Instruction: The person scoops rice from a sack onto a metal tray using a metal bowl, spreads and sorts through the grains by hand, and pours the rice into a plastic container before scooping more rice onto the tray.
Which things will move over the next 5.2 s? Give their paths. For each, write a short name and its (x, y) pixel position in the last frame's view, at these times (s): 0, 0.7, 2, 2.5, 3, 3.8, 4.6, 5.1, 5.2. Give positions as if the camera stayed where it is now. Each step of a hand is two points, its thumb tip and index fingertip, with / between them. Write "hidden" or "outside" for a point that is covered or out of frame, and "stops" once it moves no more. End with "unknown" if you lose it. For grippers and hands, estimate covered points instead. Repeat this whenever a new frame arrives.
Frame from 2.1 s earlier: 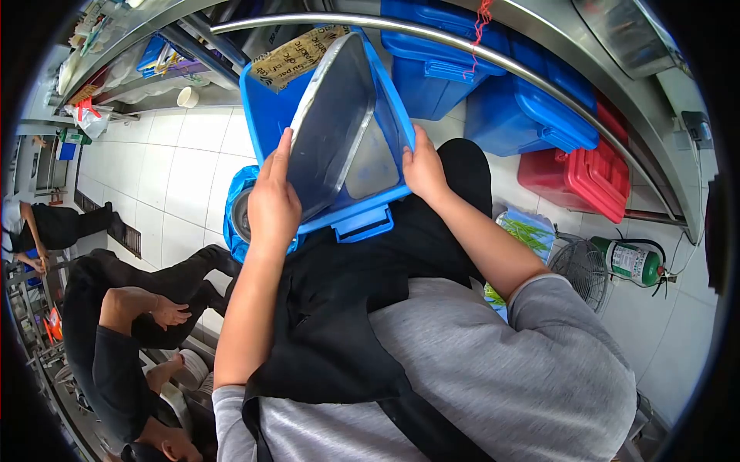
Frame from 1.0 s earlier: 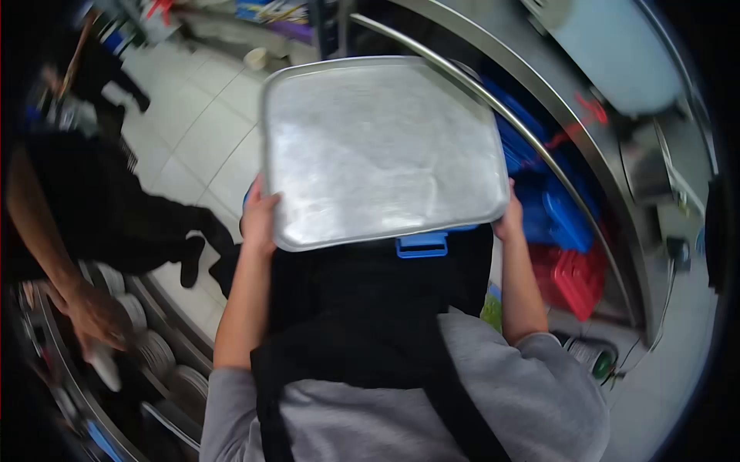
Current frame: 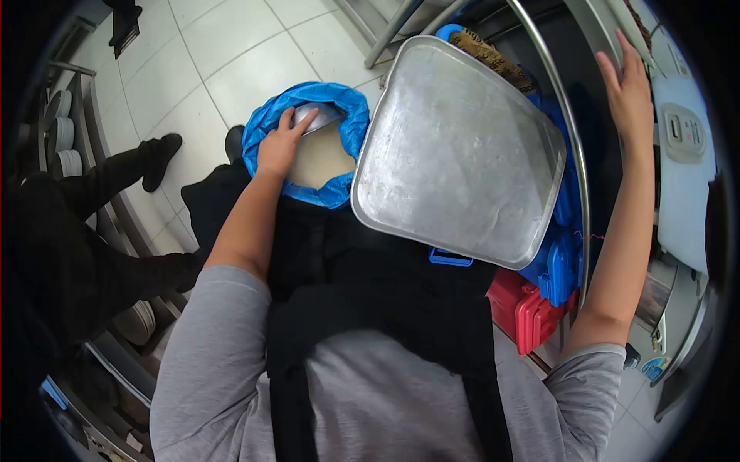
rectangular metal tray: (456, 152) (456, 152) (456, 152) (460, 157) (445, 157) (430, 158) stops
round metal bowl: (312, 119) (310, 148) (273, 142) (315, 122) (447, 160) (467, 190) (499, 183) (494, 161) (491, 168)
left hand: (289, 137)/(315, 113) (281, 158)/(292, 136) (243, 160)/(246, 140) (276, 140)/(283, 115) (427, 163)/(429, 137) (448, 190)/(449, 165) (376, 186)/(388, 180) (364, 185)/(378, 163) (354, 190)/(369, 159)
right hand: (606, 53)/(622, 35) (595, 36)/(608, 22) (533, 103)/(535, 87) (481, 189)/(494, 168) (527, 236)/(538, 225) (515, 220)/(492, 200) (529, 208)/(515, 193) (528, 193)/(515, 179) (529, 194)/(517, 179)

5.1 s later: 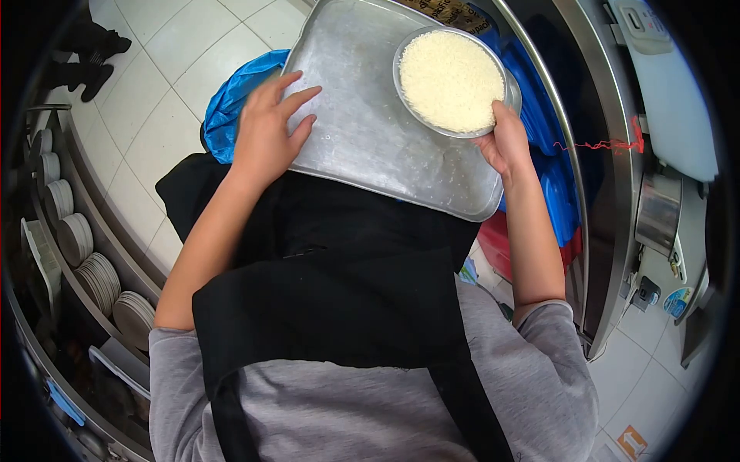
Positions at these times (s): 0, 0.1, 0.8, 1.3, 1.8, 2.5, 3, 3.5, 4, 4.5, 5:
round metal bowl: (451, 82) (449, 89) (511, 138) (480, 116) (448, 110) (507, 136) (442, 88) (511, 138) (518, 151) (454, 86) (514, 148)
left hand: (309, 115)/(317, 90) (298, 120)/(304, 86) (143, 180)/(173, 148) stops
right hand: (491, 102)/(476, 94) (492, 102)/(479, 94) (536, 163)/(525, 152) (510, 136)/(498, 122) (485, 126)/(473, 118) (530, 162)/(522, 148) (481, 108)/(473, 94) (537, 161)/(529, 146) (538, 175)/(531, 160) (485, 112)/(477, 99) (533, 177)/(527, 161)

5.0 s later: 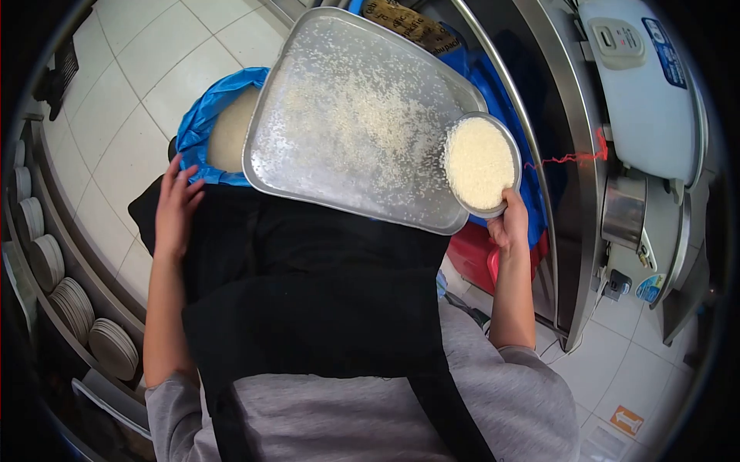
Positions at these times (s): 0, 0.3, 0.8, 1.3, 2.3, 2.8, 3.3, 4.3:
rectangular metal tray: (362, 121) (362, 121) (354, 124) (352, 126) (346, 127) stops
round metal bowl: (482, 164) (491, 175) (432, 100) (460, 122) (410, 96) (463, 139) (463, 160) (469, 148)
left hand: (181, 171)/(183, 156) (254, 151)/(256, 138) (246, 160)/(244, 141) (240, 169)/(238, 150) (234, 172)/(232, 152) stops
right hand: (501, 191)/(495, 175) (509, 202)/(502, 188) (465, 122)/(455, 108) (487, 145)/(478, 130) (444, 116)/(437, 101) (484, 162)/(479, 146) (484, 182)/(479, 165) (490, 174)/(485, 157)

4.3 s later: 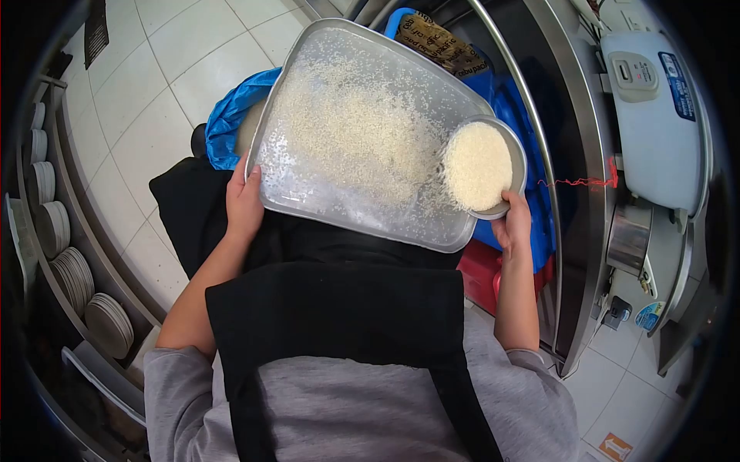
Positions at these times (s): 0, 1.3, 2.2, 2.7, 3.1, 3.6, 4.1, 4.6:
round metal bowl: (484, 166) (463, 137) (440, 114) (474, 139) (502, 186) (451, 133) (477, 118) (511, 169)
right hand: (503, 193)/(499, 177) (490, 158)/(483, 145) (466, 138)/(461, 123) (496, 165)/(490, 150) (521, 206)/(516, 193) (480, 152)/(475, 134) (501, 140)/(495, 129) (525, 196)/(521, 183)

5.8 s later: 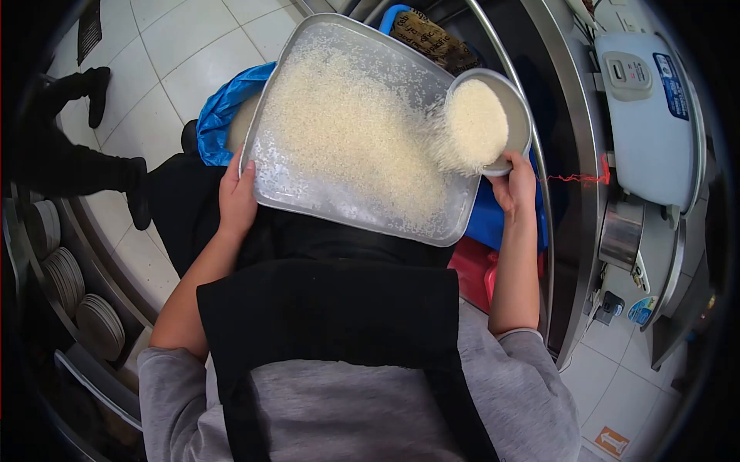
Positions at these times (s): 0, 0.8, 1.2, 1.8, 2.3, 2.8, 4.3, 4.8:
round metal bowl: (488, 122) (456, 123) (428, 84) (477, 129) (501, 153) (494, 149) (488, 144) (483, 146)
right hand: (505, 153)/(501, 140) (484, 145)/(477, 132) (458, 108)/(450, 97) (501, 155)/(497, 141) (512, 178)/(508, 165) (503, 175)/(498, 162) (501, 170)/(497, 156) (498, 170)/(495, 156)

